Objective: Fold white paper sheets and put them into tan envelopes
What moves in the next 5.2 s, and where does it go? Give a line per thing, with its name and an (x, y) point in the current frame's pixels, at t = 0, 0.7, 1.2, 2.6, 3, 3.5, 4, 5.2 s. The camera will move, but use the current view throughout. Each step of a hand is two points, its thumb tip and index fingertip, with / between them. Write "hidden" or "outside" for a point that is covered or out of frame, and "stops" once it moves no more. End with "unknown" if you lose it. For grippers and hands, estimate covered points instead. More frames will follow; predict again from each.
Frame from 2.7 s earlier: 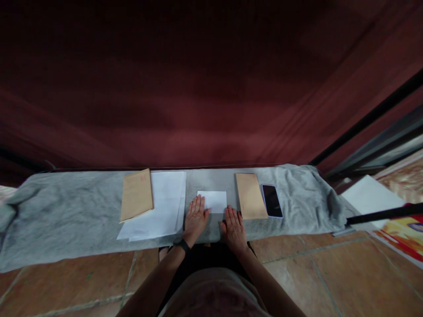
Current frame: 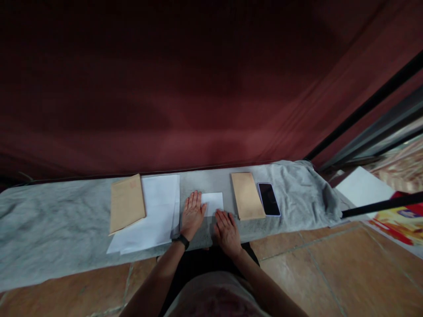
folded white paper: (208, 205) (208, 205) (208, 205) (207, 206) (206, 205) (214, 188) (208, 207) (208, 210)
left hand: (204, 205)/(200, 194) (204, 205)/(199, 194) (205, 205)/(199, 194) (207, 220)/(211, 209) (211, 216)/(216, 207) (204, 195)/(206, 195) (200, 214)/(199, 212) (215, 224)/(211, 209)
right hand: (216, 226)/(214, 213) (215, 204)/(218, 193) (216, 211)/(221, 198) (224, 226)/(223, 213) (222, 218)/(220, 210) (222, 211)/(221, 201) (222, 215)/(222, 207) (215, 225)/(213, 212)

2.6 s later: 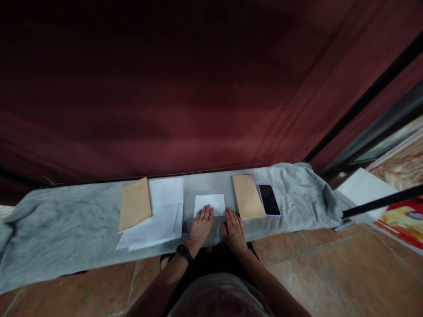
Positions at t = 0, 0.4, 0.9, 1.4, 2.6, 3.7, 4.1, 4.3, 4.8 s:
folded white paper: (210, 206) (209, 205) (215, 188) (210, 207) stops
left hand: (209, 220)/(213, 210) (214, 216)/(218, 207) (206, 194)/(208, 195) (203, 213)/(202, 212) (217, 223)/(213, 209) (212, 214)/(212, 202) (210, 214)/(213, 202) (208, 212)/(209, 200) (206, 210)/(201, 199)
right hand: (226, 225)/(225, 212) (224, 218)/(222, 210) (224, 210)/(222, 201) (224, 214)/(224, 207) (217, 224)/(215, 211) (218, 218)/(218, 207) (212, 211)/(213, 201) (213, 211)/(214, 201) unknown

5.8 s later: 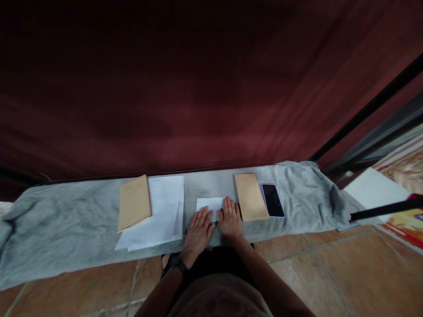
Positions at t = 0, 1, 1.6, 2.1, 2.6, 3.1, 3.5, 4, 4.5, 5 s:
left hand: (212, 226)/(212, 213) (219, 236)/(218, 223) (217, 233)/(216, 215) (207, 226)/(203, 211) (214, 214)/(212, 202) (210, 215)/(206, 201) (210, 216)/(206, 201) (209, 216)/(205, 202) (208, 215)/(204, 204) (207, 215)/(209, 203)
right hand: (220, 212)/(225, 200) (207, 213)/(204, 204) (218, 221)/(219, 207) (223, 228)/(225, 213) (223, 228)/(226, 213) (224, 227)/(225, 212) (224, 227)/(225, 212) (224, 227)/(225, 214) (226, 226)/(225, 214) (211, 211)/(210, 201)

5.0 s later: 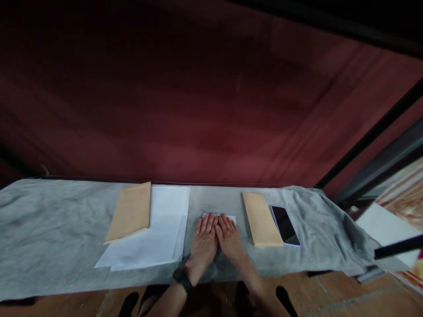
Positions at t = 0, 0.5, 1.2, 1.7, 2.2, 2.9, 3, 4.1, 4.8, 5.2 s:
folded white paper: (218, 227) (218, 227) (217, 228) (218, 228) (215, 230) (218, 213) (217, 217) (213, 232) stops
left hand: (211, 233)/(215, 219) (210, 226)/(206, 212) (212, 237)/(215, 222) (204, 225)/(209, 214) (206, 221)/(209, 217) (208, 223)/(212, 226) (207, 229)/(212, 231) (211, 238)/(207, 221) (211, 238)/(211, 221) (208, 233)/(208, 220)
right hand: (218, 228)/(216, 217) (225, 231)/(230, 216) (219, 233)/(219, 220) (223, 231)/(225, 218) (225, 230)/(224, 217) (233, 221)/(226, 218) (231, 225)/(223, 223) (221, 232)/(222, 217) (217, 232)/(217, 216) (223, 231)/(222, 217)

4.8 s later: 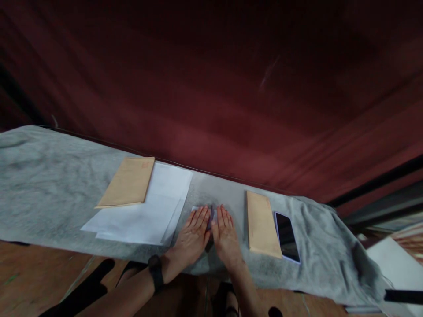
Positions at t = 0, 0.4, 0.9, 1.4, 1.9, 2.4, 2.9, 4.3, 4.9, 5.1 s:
folded white paper: (210, 223) (211, 224) (207, 226) (223, 207) (215, 221) stops
left hand: (206, 230)/(210, 212) (204, 224)/(207, 211) (199, 215)/(205, 214) (210, 214)/(214, 217) (202, 231)/(213, 232) (205, 234)/(214, 228) (212, 232)/(215, 216) (210, 229)/(210, 211) (209, 229)/(205, 209) (207, 230)/(201, 210)
right hand: (213, 226)/(217, 210) (219, 226)/(222, 212) (223, 226)/(225, 209) (238, 218)/(229, 211) (232, 224)/(224, 215) (215, 227)/(214, 213) (216, 229)/(217, 214) (215, 231)/(220, 213) (220, 230)/(223, 215) (220, 230)/(223, 216)

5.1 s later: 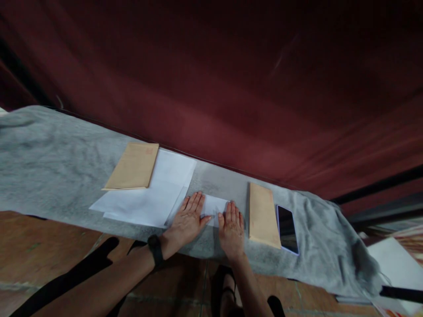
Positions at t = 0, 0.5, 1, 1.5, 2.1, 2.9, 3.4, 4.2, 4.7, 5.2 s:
left hand: (208, 217)/(203, 198) (211, 225)/(211, 206) (216, 229)/(215, 210) (211, 228)/(215, 209) (211, 221)/(208, 202) (210, 217)/(215, 201) (209, 211)/(212, 197) (209, 204)/(209, 200) (205, 205)/(204, 208) (211, 211)/(209, 210)
right hand: (221, 219)/(225, 205) (222, 218)/(226, 205) (223, 217)/(227, 205) (212, 220)/(215, 206) (221, 220)/(229, 206) (220, 218)/(226, 203) (219, 217)/(226, 203) (223, 217)/(228, 203) (227, 215)/(233, 199) (225, 214)/(231, 199)

